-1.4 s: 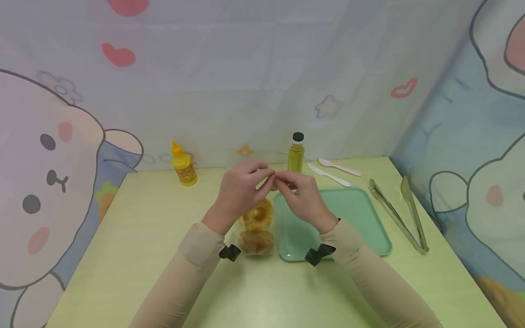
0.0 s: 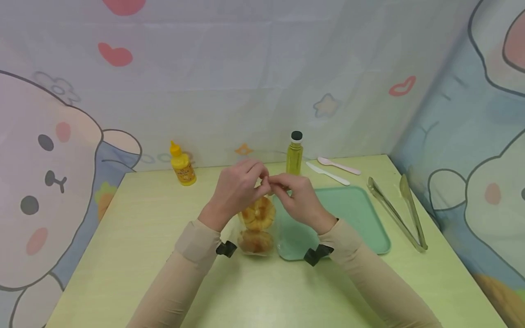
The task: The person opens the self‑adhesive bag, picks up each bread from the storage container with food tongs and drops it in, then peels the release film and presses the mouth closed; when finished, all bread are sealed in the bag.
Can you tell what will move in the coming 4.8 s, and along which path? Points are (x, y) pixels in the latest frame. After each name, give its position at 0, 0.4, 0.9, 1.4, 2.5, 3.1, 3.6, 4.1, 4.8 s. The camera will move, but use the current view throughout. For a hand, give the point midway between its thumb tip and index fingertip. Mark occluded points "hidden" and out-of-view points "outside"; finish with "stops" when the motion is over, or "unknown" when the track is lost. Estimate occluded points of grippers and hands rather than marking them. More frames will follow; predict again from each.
thin clear release film strip: hidden hidden hidden hidden (251, 180) (231, 170) (219, 175) (201, 174) (153, 185)
left hand: (263, 177) (266, 179) (260, 177) (246, 167) (239, 174) (208, 171) (185, 171) (159, 170) (113, 178)
right hand: (266, 183) (265, 183) (265, 184) (269, 182) (272, 180) (278, 177) (281, 174) stops

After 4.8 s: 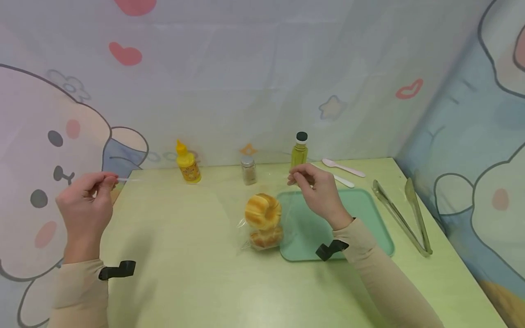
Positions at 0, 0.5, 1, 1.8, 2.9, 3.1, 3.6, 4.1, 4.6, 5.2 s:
thin clear release film strip: (160, 181) (183, 200) (174, 220) stops
left hand: (121, 174) (157, 191) (210, 192) (229, 188) (230, 180) (229, 180) (222, 179) (219, 186) (221, 187) (227, 185)
right hand: (288, 174) (285, 176) (284, 176) (296, 170) (282, 175) (283, 176) (286, 178) (291, 184) (295, 185) (295, 187)

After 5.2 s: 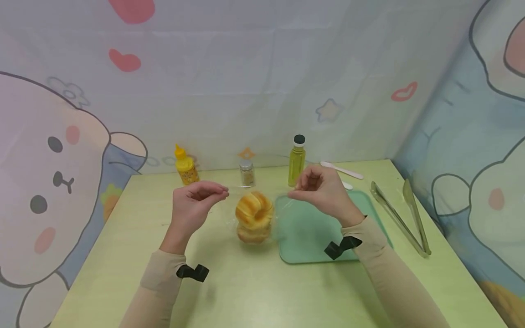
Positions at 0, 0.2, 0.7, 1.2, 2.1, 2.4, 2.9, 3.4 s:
clear self-adhesive bag with two breads: (254, 213) (256, 215) (251, 214) (257, 222) (252, 230) (248, 227) (249, 233) (246, 237)
left hand: (226, 188) (227, 185) (227, 185) (250, 192) (233, 190) (222, 187) (219, 185) (222, 190)
right hand: (293, 190) (290, 188) (280, 184) (246, 193) (266, 203) (271, 198) (271, 190) (266, 196)

